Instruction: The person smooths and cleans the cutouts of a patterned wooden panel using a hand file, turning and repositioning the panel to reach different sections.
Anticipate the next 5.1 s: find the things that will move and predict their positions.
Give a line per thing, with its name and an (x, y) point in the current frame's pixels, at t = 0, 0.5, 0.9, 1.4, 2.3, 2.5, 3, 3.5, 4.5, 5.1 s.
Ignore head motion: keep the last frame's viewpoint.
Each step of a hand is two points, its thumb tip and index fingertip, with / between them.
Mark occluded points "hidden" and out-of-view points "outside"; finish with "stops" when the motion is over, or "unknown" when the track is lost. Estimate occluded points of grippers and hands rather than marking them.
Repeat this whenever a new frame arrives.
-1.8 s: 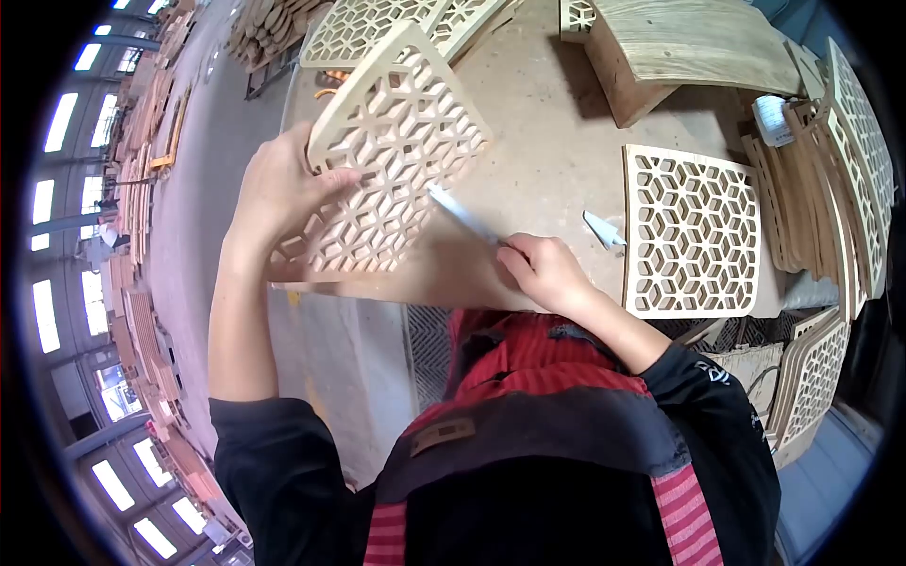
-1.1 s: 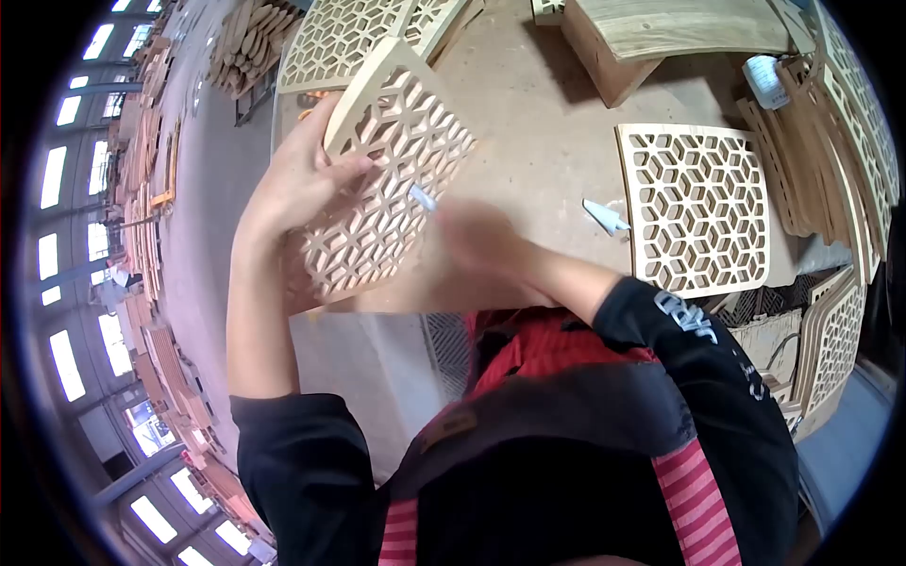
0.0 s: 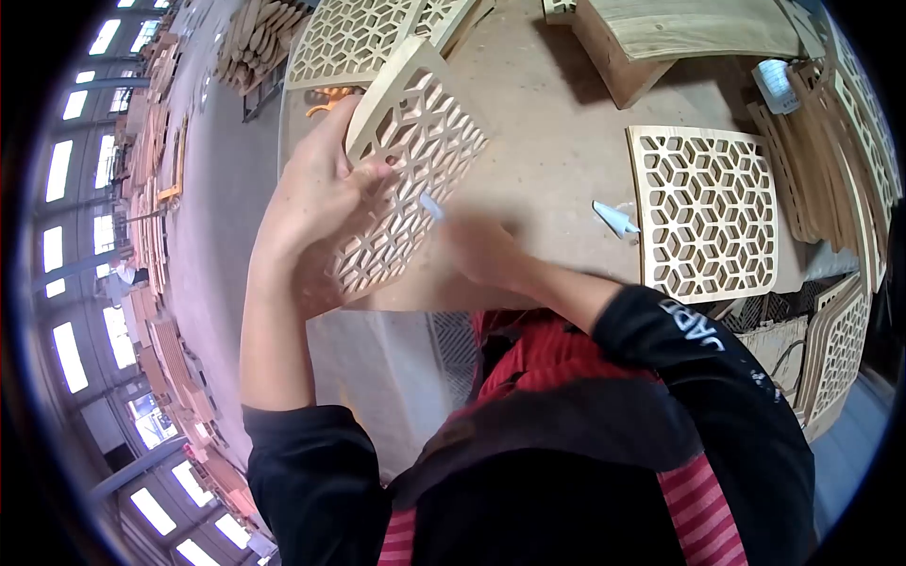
wooden lattice panel: (399, 177) (399, 174) (402, 174) (393, 165) (370, 168) (377, 165) (378, 171) (377, 170) (386, 173) (388, 169)
flat hand file: (436, 212) (450, 213) (441, 208) (443, 217) (459, 213) (425, 207) (433, 196) (433, 198) (439, 209) (456, 214)
left hand: (380, 161)/(380, 115) (385, 156)/(381, 120) (387, 161)/(380, 120) (371, 164)/(367, 112) (354, 174)/(356, 135) (362, 171)/(360, 130) (370, 178)/(366, 136) (370, 186)/(369, 139) (379, 183)/(377, 144) (377, 184)/(375, 140)
right hand: (444, 243)/(455, 243) (479, 237)/(486, 243) (465, 236)/(472, 240) (469, 246)/(481, 252) (481, 238)/(495, 252) (435, 219)/(454, 243) (439, 208)/(457, 228) (441, 207)/(458, 228) (448, 218)/(466, 238) (483, 238)/(500, 256)

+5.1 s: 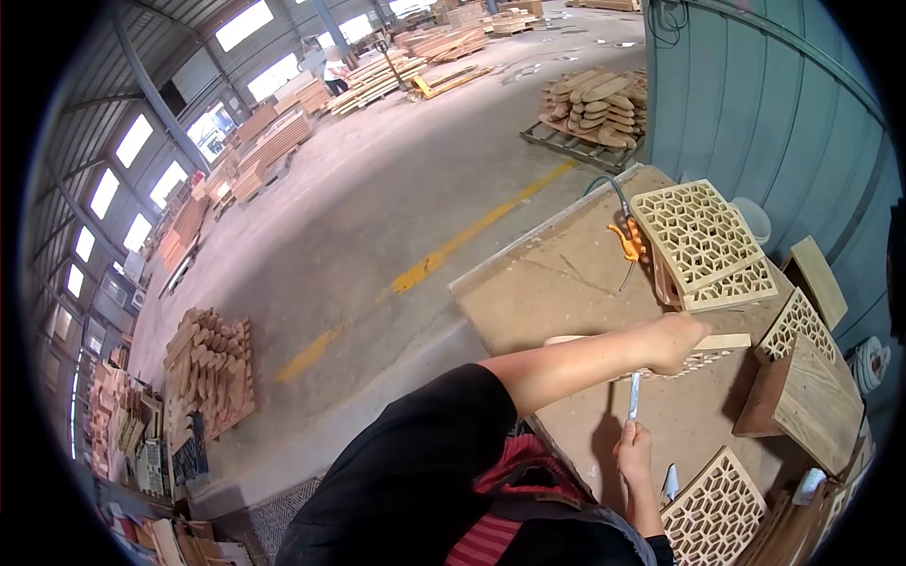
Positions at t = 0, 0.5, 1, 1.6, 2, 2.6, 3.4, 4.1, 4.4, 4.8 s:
wooden lattice panel: (685, 359) (686, 363) (690, 371) (695, 370) stops
left hand: (676, 359)/(694, 341) (677, 364)/(694, 350) (663, 380)/(686, 363) stops

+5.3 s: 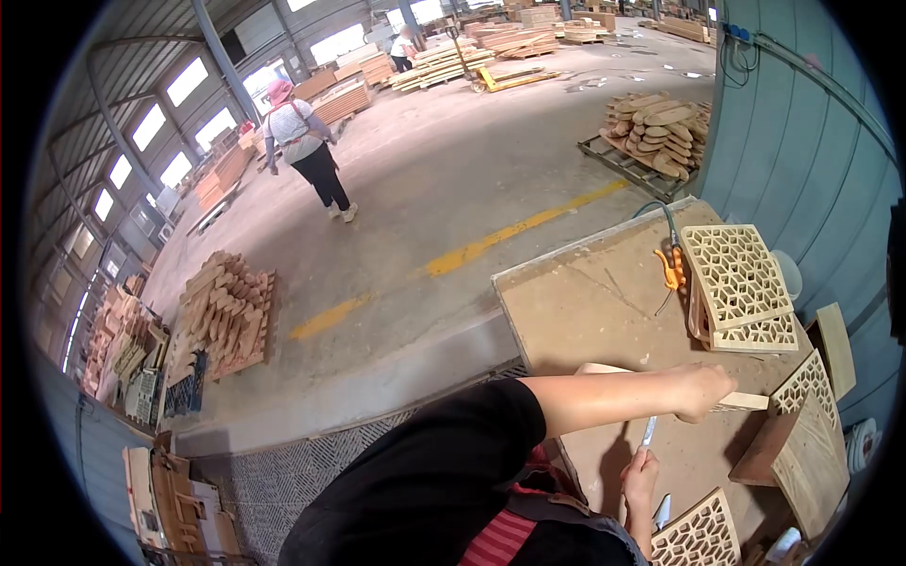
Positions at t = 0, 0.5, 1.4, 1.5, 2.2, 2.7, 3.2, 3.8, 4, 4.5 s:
flat hand file: (650, 430) (650, 430) (648, 432) (648, 433) (650, 434) (652, 428) (657, 418) (668, 365) (651, 424) (651, 429)
right hand: (642, 447)/(631, 463) (642, 447)/(631, 463) (642, 448)/(631, 464) (642, 448)/(631, 464) (643, 448)/(632, 464) (649, 436)/(638, 453) (653, 420)/(642, 434) (656, 413)/(645, 427) (645, 441)/(635, 457) (647, 441)/(637, 457)

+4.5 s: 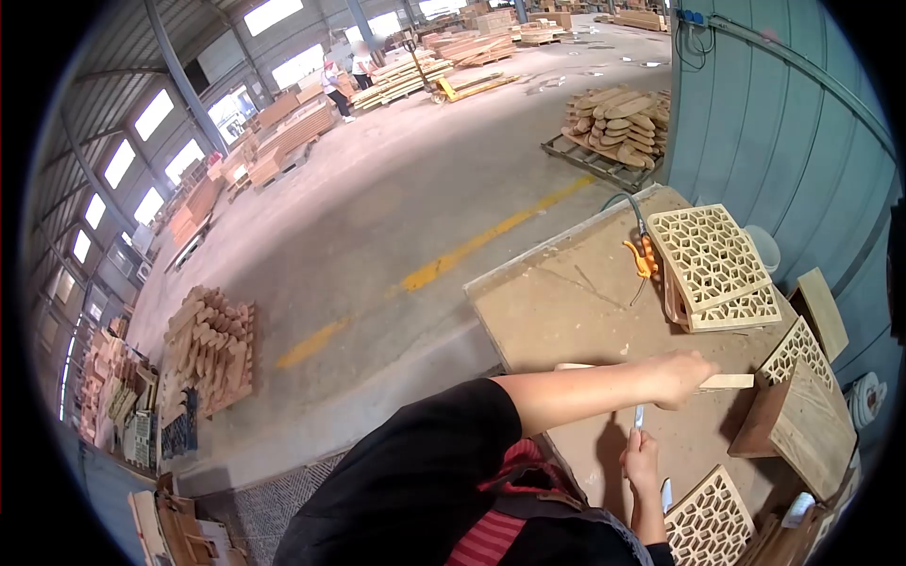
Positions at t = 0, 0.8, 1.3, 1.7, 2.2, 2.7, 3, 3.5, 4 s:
wooden lattice panel: (699, 383) (701, 381) (700, 383) (700, 386) (693, 382) (671, 368) (676, 368) (678, 371) (685, 373)
flat hand file: (638, 417) (644, 420) (640, 420) (648, 355) (644, 410) (639, 422) (665, 416) (656, 391) (653, 386)
left hand: (679, 389)/(703, 376) (678, 390)/(699, 376) (679, 392)/(699, 378) (679, 395)/(701, 380) (680, 391)/(705, 370) (690, 367)/(710, 344) (694, 357)/(713, 333) (696, 361)/(711, 342) (697, 368)/(712, 351)
right hand: (636, 429)/(628, 446) (640, 436)/(634, 454) (635, 435)/(628, 453) (641, 408)/(633, 427) (642, 426)/(634, 441) (634, 457)/(625, 470) (661, 450)/(647, 470) (657, 405)/(644, 420) (652, 398)/(641, 411)

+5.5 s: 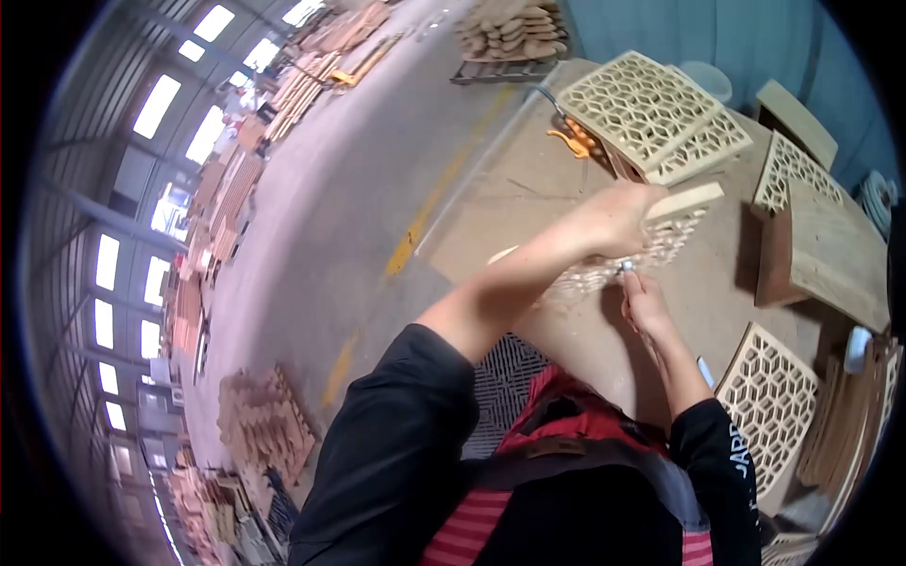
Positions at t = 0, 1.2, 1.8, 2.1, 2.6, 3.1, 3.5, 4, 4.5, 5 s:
wooden lattice panel: (623, 252) (622, 261) (649, 250) (648, 254) (649, 257) (650, 257) (651, 259) (651, 254) (629, 248) (619, 228)
flat hand file: (627, 269) (636, 294) (640, 295) (641, 291) (637, 298) (636, 301) (630, 292) (630, 288) (657, 303) (638, 277)
left hand: (644, 238)/(663, 206) (644, 250)/(664, 216) (645, 252)/(665, 224) (643, 255)/(663, 232) (645, 253)/(663, 224) (644, 257)/(662, 234) (650, 265)/(671, 236) (659, 248)/(676, 221) (644, 218)/(649, 187) (554, 230)/(541, 204)
right hand: (628, 271)/(621, 301) (639, 323)/(634, 348) (650, 316)/(652, 345) (652, 311)/(656, 337) (645, 323)/(644, 349) (643, 328)/(640, 357) (631, 300)/(630, 330) (633, 312)/(624, 329) (670, 347)/(669, 355) (659, 317)/(656, 318)

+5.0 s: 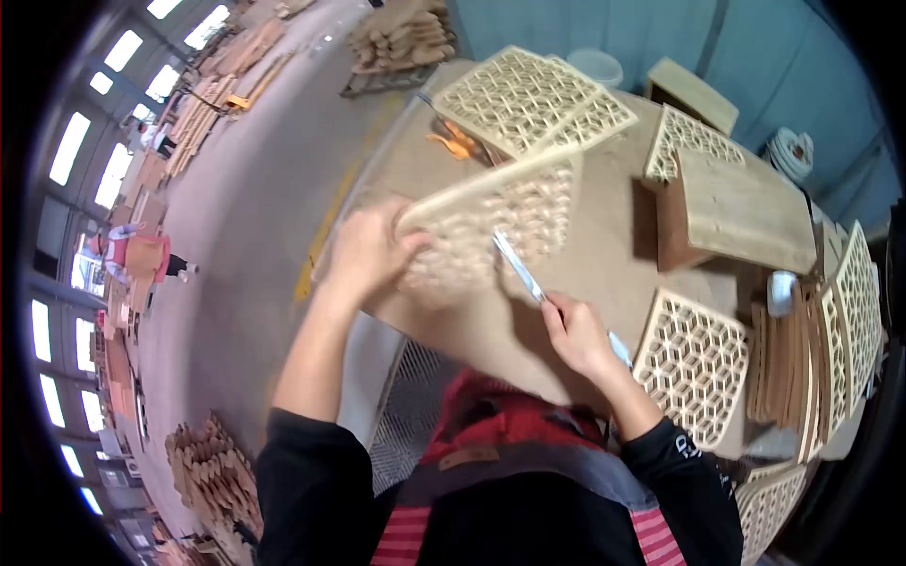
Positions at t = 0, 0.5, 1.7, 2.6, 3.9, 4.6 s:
wooden lattice panel: (488, 224) (460, 240) (432, 265) (454, 258) (399, 273) (418, 263)
flat hand file: (518, 267) (496, 253) (488, 277) (496, 281) (478, 288) (492, 293)
left hand: (423, 237)/(408, 214) (416, 262)/(406, 241) (391, 311)/(376, 297) (417, 252)/(402, 220) (383, 297)/(354, 271) (401, 284)/(374, 257)
right hand: (546, 303)/(545, 304) (503, 270)/(504, 257) (496, 299)/(500, 279) (513, 312)/(513, 298) (495, 314)/(494, 303) (515, 326)/(512, 316)

